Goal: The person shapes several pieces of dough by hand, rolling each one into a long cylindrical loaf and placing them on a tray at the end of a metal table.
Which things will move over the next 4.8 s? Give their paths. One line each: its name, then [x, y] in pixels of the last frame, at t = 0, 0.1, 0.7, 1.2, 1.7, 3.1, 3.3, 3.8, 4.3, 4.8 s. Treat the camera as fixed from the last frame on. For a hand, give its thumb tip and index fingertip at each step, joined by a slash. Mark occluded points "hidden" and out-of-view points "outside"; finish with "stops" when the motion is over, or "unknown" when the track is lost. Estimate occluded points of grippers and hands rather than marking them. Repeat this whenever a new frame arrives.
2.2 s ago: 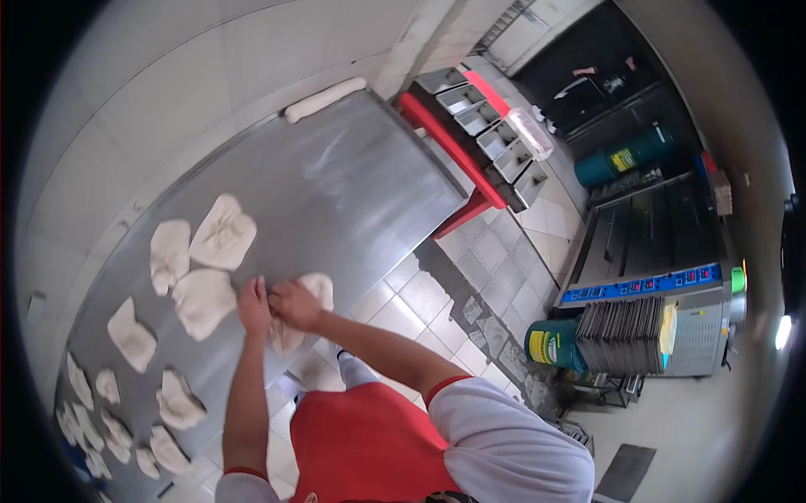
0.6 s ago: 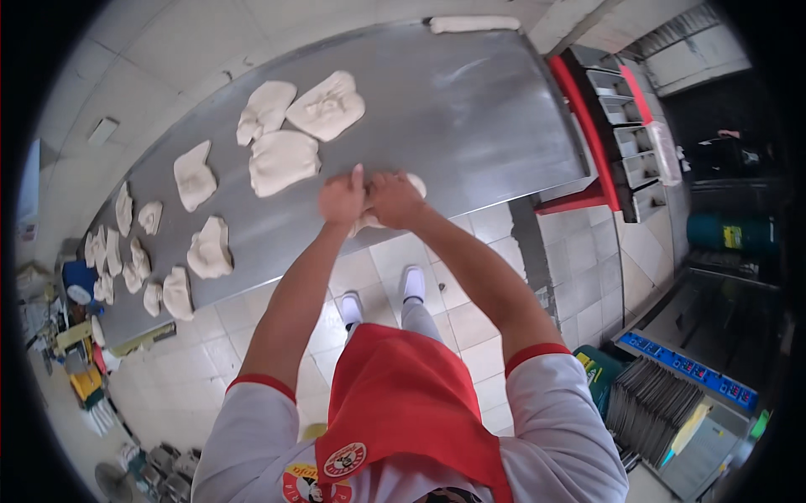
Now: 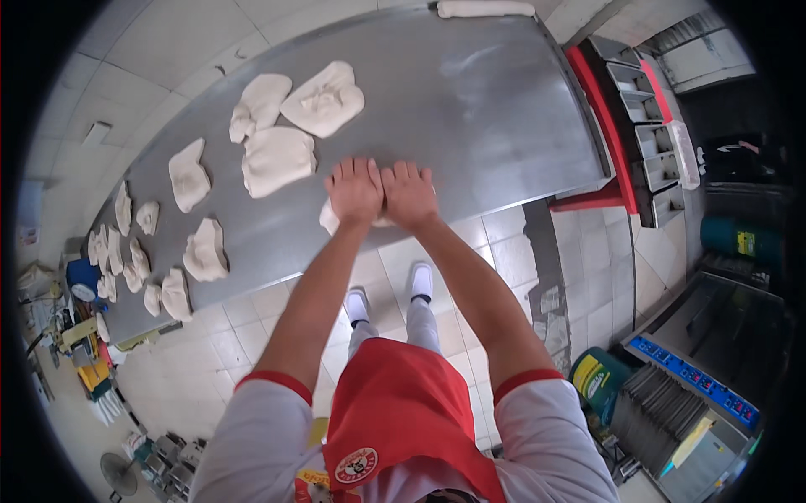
piece of white dough: [368, 209] [365, 201] [370, 194] [367, 202] [363, 205] [389, 216] [384, 197] [388, 186] [383, 160] [374, 189]
left hand: [375, 155]/[367, 155] [375, 159]/[368, 159] [414, 171]/[408, 171] [410, 169]/[400, 167] [392, 173]/[379, 175] [384, 209]/[378, 196] [375, 171]/[368, 169] [362, 188]/[356, 174] [354, 155]/[342, 144] [338, 218]/[327, 190]
right hand: [384, 189]/[389, 167] [387, 192]/[392, 168] [413, 208]/[422, 179] [410, 202]/[417, 168] [397, 201]/[402, 175] [392, 218]/[397, 194] [387, 178]/[398, 160] [375, 188]/[380, 170] [364, 154]/[374, 131] [408, 195]/[396, 171]

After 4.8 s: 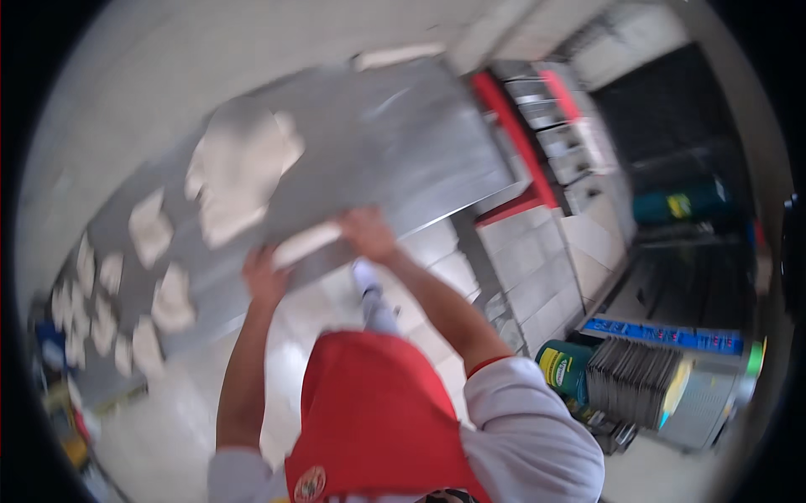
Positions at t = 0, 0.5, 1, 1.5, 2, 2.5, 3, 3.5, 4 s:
piece of white dough: [309, 241] [309, 230] [304, 240] [328, 258] [316, 253] [306, 235] [319, 246] [318, 240] [381, 82]
left hand: [283, 271]/[270, 249] [300, 209]/[284, 190] [284, 269]/[271, 242] [308, 270]/[287, 249] [291, 279]/[272, 260] [286, 230]/[268, 209] [300, 271]/[286, 244] [302, 251]/[293, 227] [352, 112]/[343, 89]
right hand: [337, 242]/[324, 224] [314, 195]/[325, 168] [333, 232]/[322, 209] [309, 268]/[301, 245] [306, 265]/[297, 244] [312, 221]/[307, 194] [348, 248]/[337, 222] [349, 233]/[338, 208] [405, 83]/[406, 65]

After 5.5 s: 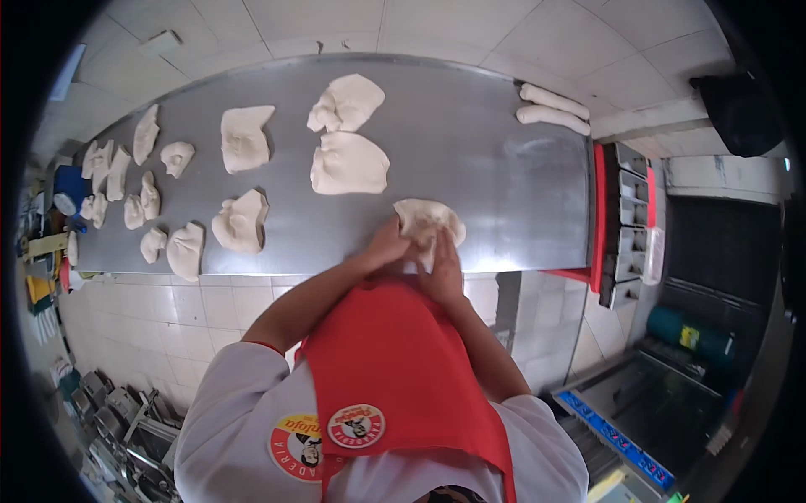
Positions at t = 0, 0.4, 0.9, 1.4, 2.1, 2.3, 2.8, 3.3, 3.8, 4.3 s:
piece of white dough: [428, 229] [428, 226] [412, 228] [410, 226] [411, 225] [408, 225] [442, 244] [434, 225] [428, 211] [424, 209]
left hand: [419, 235]/[410, 216] [407, 216]/[397, 199] [451, 219]/[452, 212] [450, 224]/[448, 218] [452, 223]/[448, 213] [450, 221]/[445, 208] [446, 232]/[433, 215] [436, 198]/[429, 191] [464, 192]/[451, 189] [472, 192]/[461, 186]
right hand: [414, 262]/[438, 226] [422, 241]/[434, 212] [435, 234]/[447, 226] [426, 236]/[450, 222] [423, 235]/[448, 226] [417, 237]/[448, 226] [447, 249]/[456, 234] [433, 222]/[449, 195] [439, 226]/[459, 205] [446, 219]/[472, 200]

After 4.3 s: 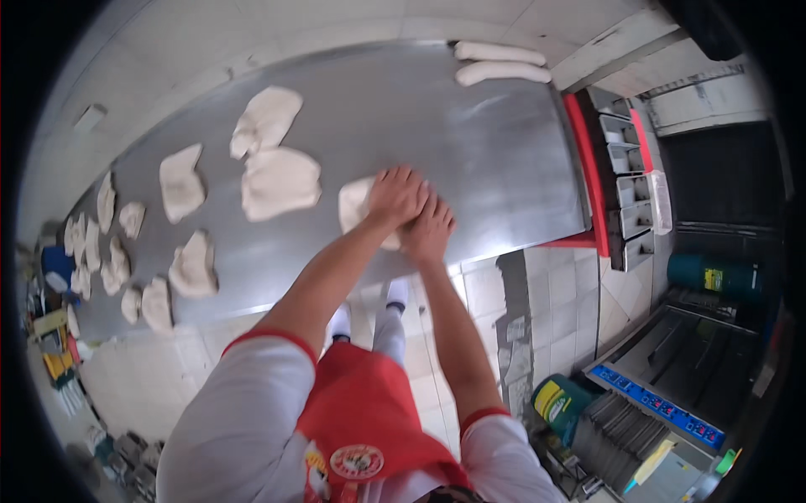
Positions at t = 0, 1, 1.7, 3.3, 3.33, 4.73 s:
piece of white dough: [375, 211] [379, 227] [385, 223] [376, 238] [380, 233] [390, 216]
left hand: [428, 178]/[416, 175] [387, 196]/[380, 193] [393, 197]/[385, 194] [374, 249]/[390, 221] [372, 243]/[390, 215] [364, 239]/[359, 212]
right hand: [407, 217]/[431, 188] [381, 227]/[391, 194] [393, 229]/[403, 198] [400, 254]/[410, 217] [404, 250]/[412, 213] [422, 227]/[414, 199]

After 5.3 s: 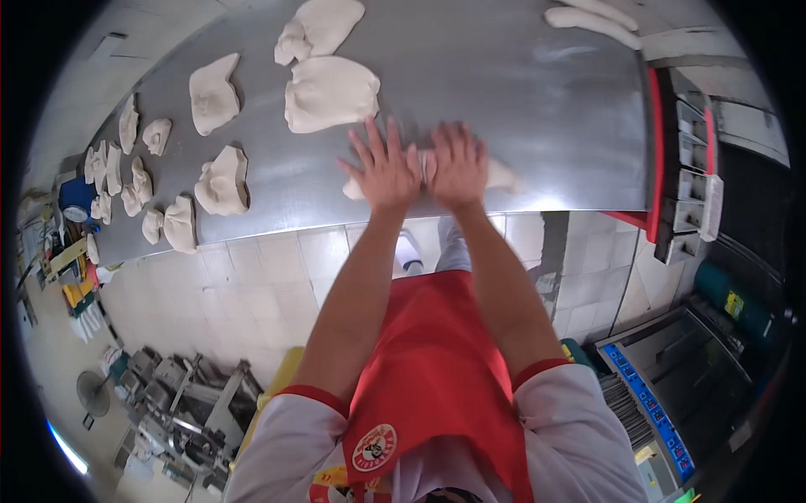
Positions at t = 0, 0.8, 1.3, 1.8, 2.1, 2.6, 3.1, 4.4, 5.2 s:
piece of white dough: [429, 171] [434, 162] [440, 145] [412, 117] [417, 152] [421, 147] [560, 50] [586, 33] [586, 33]
piece of white dough: [331, 93] [331, 93] [331, 93] [331, 93] [331, 93] [331, 93] [331, 93] [317, 111] [375, 98]
left hand: [409, 150]/[385, 123] [458, 154]/[452, 122] [432, 162]/[419, 132] [363, 100]/[343, 71] [368, 180]/[346, 160] [351, 166]/[333, 165] [508, 36]/[488, 34] [311, 104]/[276, 104] [379, 124]/[370, 111]
right hand: [424, 156]/[435, 130] [465, 151]/[474, 125] [475, 142]/[477, 115] [434, 86]/[433, 59] [469, 148]/[485, 120] [489, 139]/[500, 136] [631, 62]/[635, 58] [551, 81]/[546, 85] [425, 65]/[409, 39]

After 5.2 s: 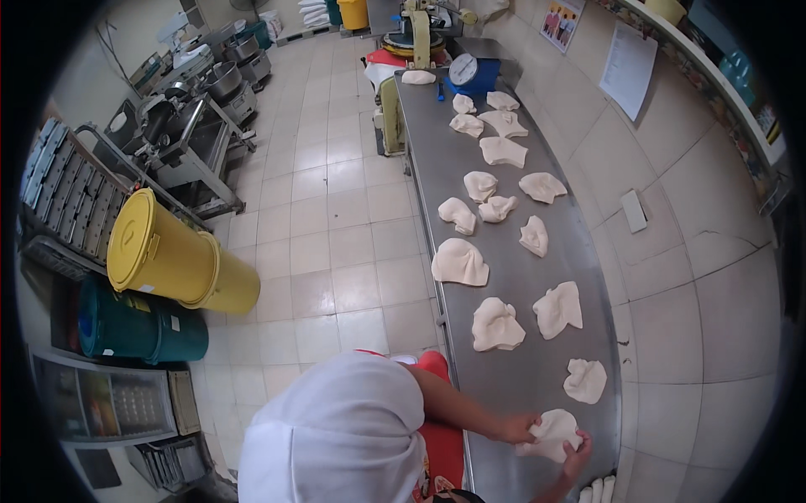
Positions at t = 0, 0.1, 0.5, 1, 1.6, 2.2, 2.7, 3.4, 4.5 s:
piece of white dough: [552, 435] [545, 433] [542, 418] [543, 422] [537, 425] [527, 417] stops
left hand: [538, 441]/[540, 427] [520, 435]/[524, 421] [498, 415]/[514, 412] [562, 410]/[559, 406] [563, 415]/[568, 405] [555, 414]/[551, 406] [564, 417]/[558, 409] [548, 409]/[540, 404] [533, 436]/[533, 426]
right hand: [563, 443]/[578, 431] [561, 429]/[577, 415] [496, 420]/[527, 414] [555, 419]/[565, 414] [543, 421]/[562, 422] [529, 419]/[548, 417] [529, 421]/[549, 421] [517, 413]/[542, 410] [513, 431]/[533, 439]

